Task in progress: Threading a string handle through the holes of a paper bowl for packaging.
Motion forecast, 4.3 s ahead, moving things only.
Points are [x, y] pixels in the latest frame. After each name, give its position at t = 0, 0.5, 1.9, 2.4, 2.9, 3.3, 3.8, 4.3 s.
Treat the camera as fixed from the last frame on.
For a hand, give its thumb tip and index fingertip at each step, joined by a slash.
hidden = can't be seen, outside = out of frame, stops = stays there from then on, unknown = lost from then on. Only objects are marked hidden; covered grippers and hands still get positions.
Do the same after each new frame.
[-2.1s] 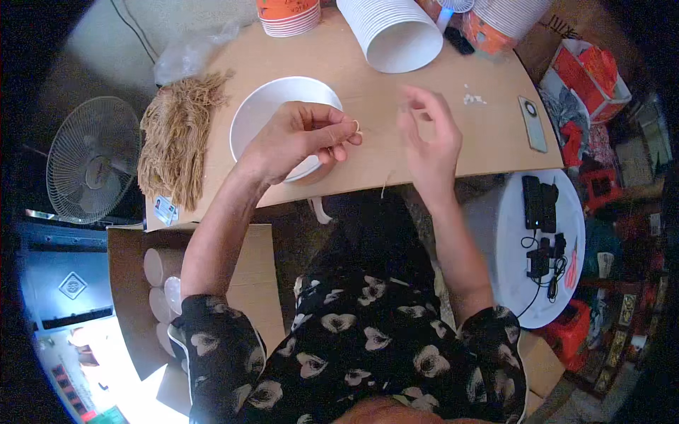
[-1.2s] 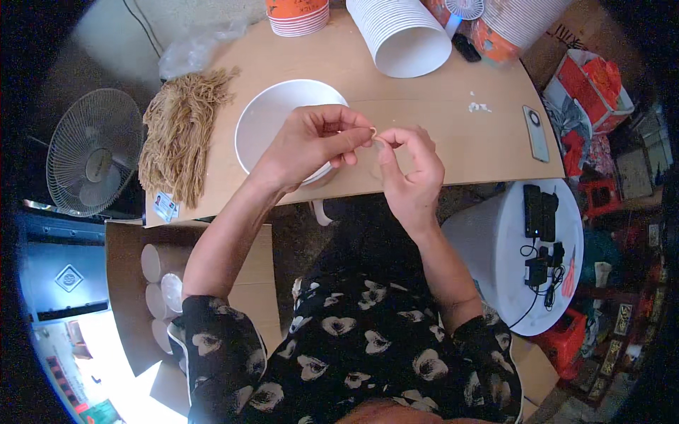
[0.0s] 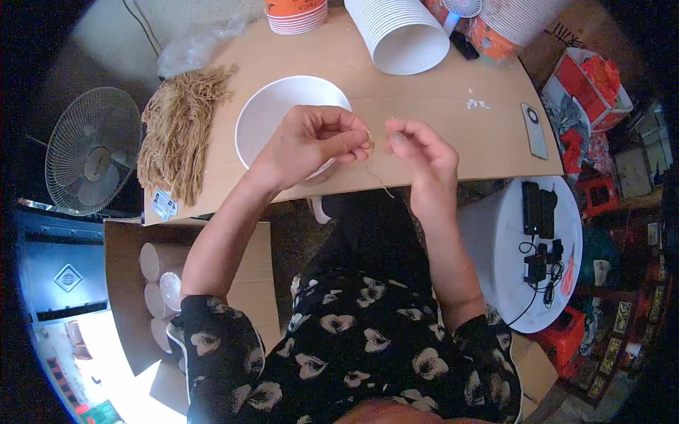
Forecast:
orange paper bowl with white interior: [290, 125] [290, 125] [290, 125] [290, 125] [290, 125] [290, 125] [272, 118] [308, 97]
tan twine string: [371, 148] [370, 143] [374, 144] [379, 150] [395, 175] [400, 201] [323, 232] [317, 157]
left hand: [361, 138]/[364, 140] [362, 140]/[365, 139] [362, 149]/[366, 138] [370, 150]/[372, 145] [347, 174]/[353, 164] [305, 160]/[308, 124] [286, 74]/[302, 71] [366, 191]/[377, 155]
right hand: [396, 135]/[389, 127] [374, 142]/[374, 139] [388, 137]/[383, 139] [384, 138]/[383, 133] [437, 185]/[435, 197] [466, 235]/[452, 239] [405, 292]/[405, 288] [357, 210]/[350, 211]

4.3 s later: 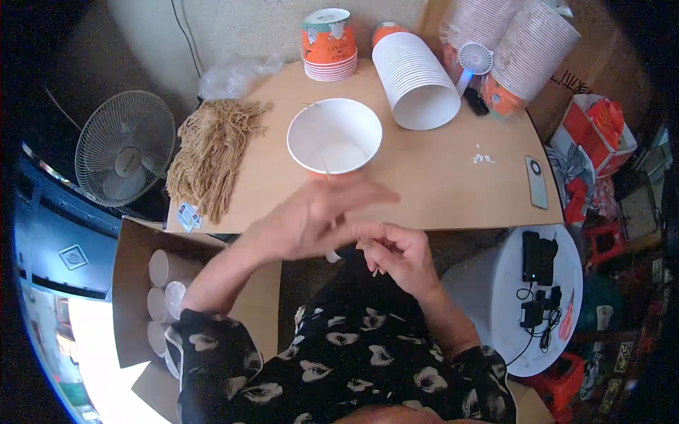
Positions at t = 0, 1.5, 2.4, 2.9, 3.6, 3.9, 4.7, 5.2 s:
orange paper bowl with white interior: [334, 140] [334, 140] [342, 161] [342, 158] [334, 163] stops
tan twine string: [337, 196] [310, 181] [312, 155] [310, 155] [304, 165] [312, 177] stops
left hand: [375, 227]/[387, 198] [325, 220]/[325, 215] [330, 195]/[331, 194] [332, 193]/[334, 192] [330, 216]/[334, 214] [331, 231]/[335, 230] [330, 226]/[329, 219] [328, 220]/[325, 214]
right hand: [366, 244]/[360, 245] [371, 164]/[370, 152] [352, 182]/[352, 174] [347, 177]/[343, 172] [344, 219]/[333, 203] [344, 234]/[342, 227] [342, 220]/[344, 220] [337, 212]/[340, 209]

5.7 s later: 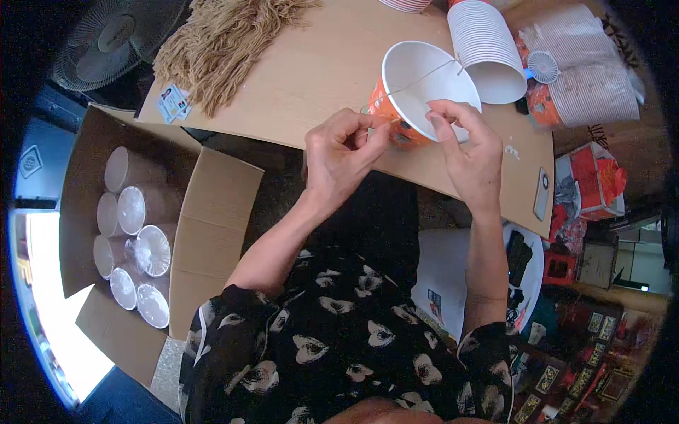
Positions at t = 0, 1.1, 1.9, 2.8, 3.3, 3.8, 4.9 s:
orange paper bowl with white interior: [425, 93] [426, 93] [446, 92] stops
tan twine string: [388, 95] [398, 90] [419, 79] [458, 91] [458, 100] [449, 91] [447, 90]
left hand: [382, 126]/[379, 128] [391, 122]/[385, 120] [415, 64]/[419, 53] [436, 89]/[443, 83] [445, 92]/[446, 89] [439, 90]/[443, 73] [437, 88]/[433, 92]
right hand: [436, 120]/[436, 106] [411, 118]/[402, 110] [416, 105]/[413, 104] [462, 87]/[456, 91] [467, 94]/[459, 94] [458, 88]/[451, 89] [474, 83]/[480, 77]

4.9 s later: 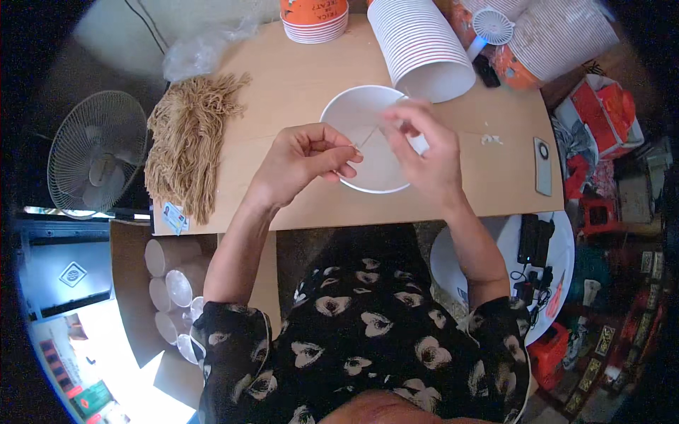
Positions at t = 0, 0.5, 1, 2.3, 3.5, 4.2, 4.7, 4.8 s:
tan twine string: [363, 144] [366, 138] [363, 144] [363, 146] [356, 161] [361, 158] [363, 150] [367, 150]
left hand: [348, 152]/[351, 151] [350, 155]/[353, 150] [349, 156]/[354, 148] [356, 162]/[356, 155] [349, 162]/[350, 154] [349, 160]/[347, 156] [355, 162]/[359, 145] [358, 163]/[361, 154]
right hand: [384, 126]/[387, 115] [366, 161]/[367, 152] [368, 158]/[368, 150] [369, 154]/[368, 151] [363, 159]/[363, 153] [370, 148]/[365, 141] stops

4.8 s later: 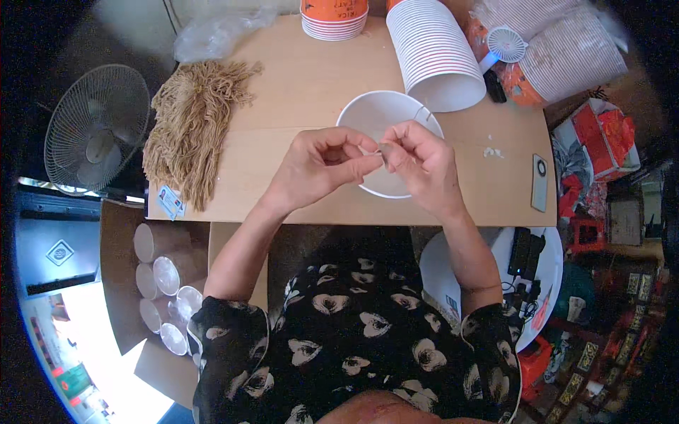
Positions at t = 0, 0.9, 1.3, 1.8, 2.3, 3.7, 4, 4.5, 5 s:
orange paper bowl with white interior: [389, 140] [381, 53] outside outside outside stops
orange paper bowl with white interior: [446, 92] [446, 92] [446, 92] [446, 92] [446, 92] [389, 155] [377, 154] [371, 163] [394, 151]
left hand: [370, 163]/[373, 155] [308, 39]/[316, 28] outside outside [403, 86]/[394, 76] [344, 155]/[346, 125] [337, 152]/[340, 133] [325, 142]/[342, 147] [337, 130]/[351, 124]
right hand: [384, 147]/[383, 145] [489, 48]/[483, 31] [481, 119]/[483, 104] [463, 186]/[460, 182] [474, 123]/[479, 119] [397, 218]/[438, 134] [387, 211]/[427, 130] [378, 217]/[424, 138] [411, 206]/[441, 133]

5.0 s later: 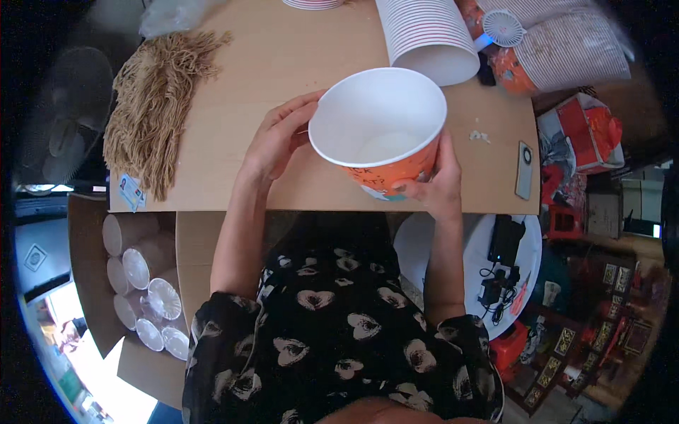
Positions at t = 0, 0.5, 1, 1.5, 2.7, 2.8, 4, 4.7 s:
orange paper bowl with white interior: [379, 129] [352, 148] [337, 158] [334, 163] [290, 105] stops
left hand: [315, 103]/[330, 97] [302, 108]/[321, 105] [312, 123]/[318, 109] [314, 124]/[319, 115] [206, 109]/[205, 101] [186, 133]/[184, 127] [168, 160]/[165, 158] [187, 176]/[184, 176]
right hand: [398, 193]/[432, 113] [353, 217]/[418, 136] [341, 223]/[397, 151] [339, 226]/[392, 161] [321, 197]/[340, 160] [317, 196]/[327, 164] [314, 209]/[313, 193] [310, 211]/[309, 199]

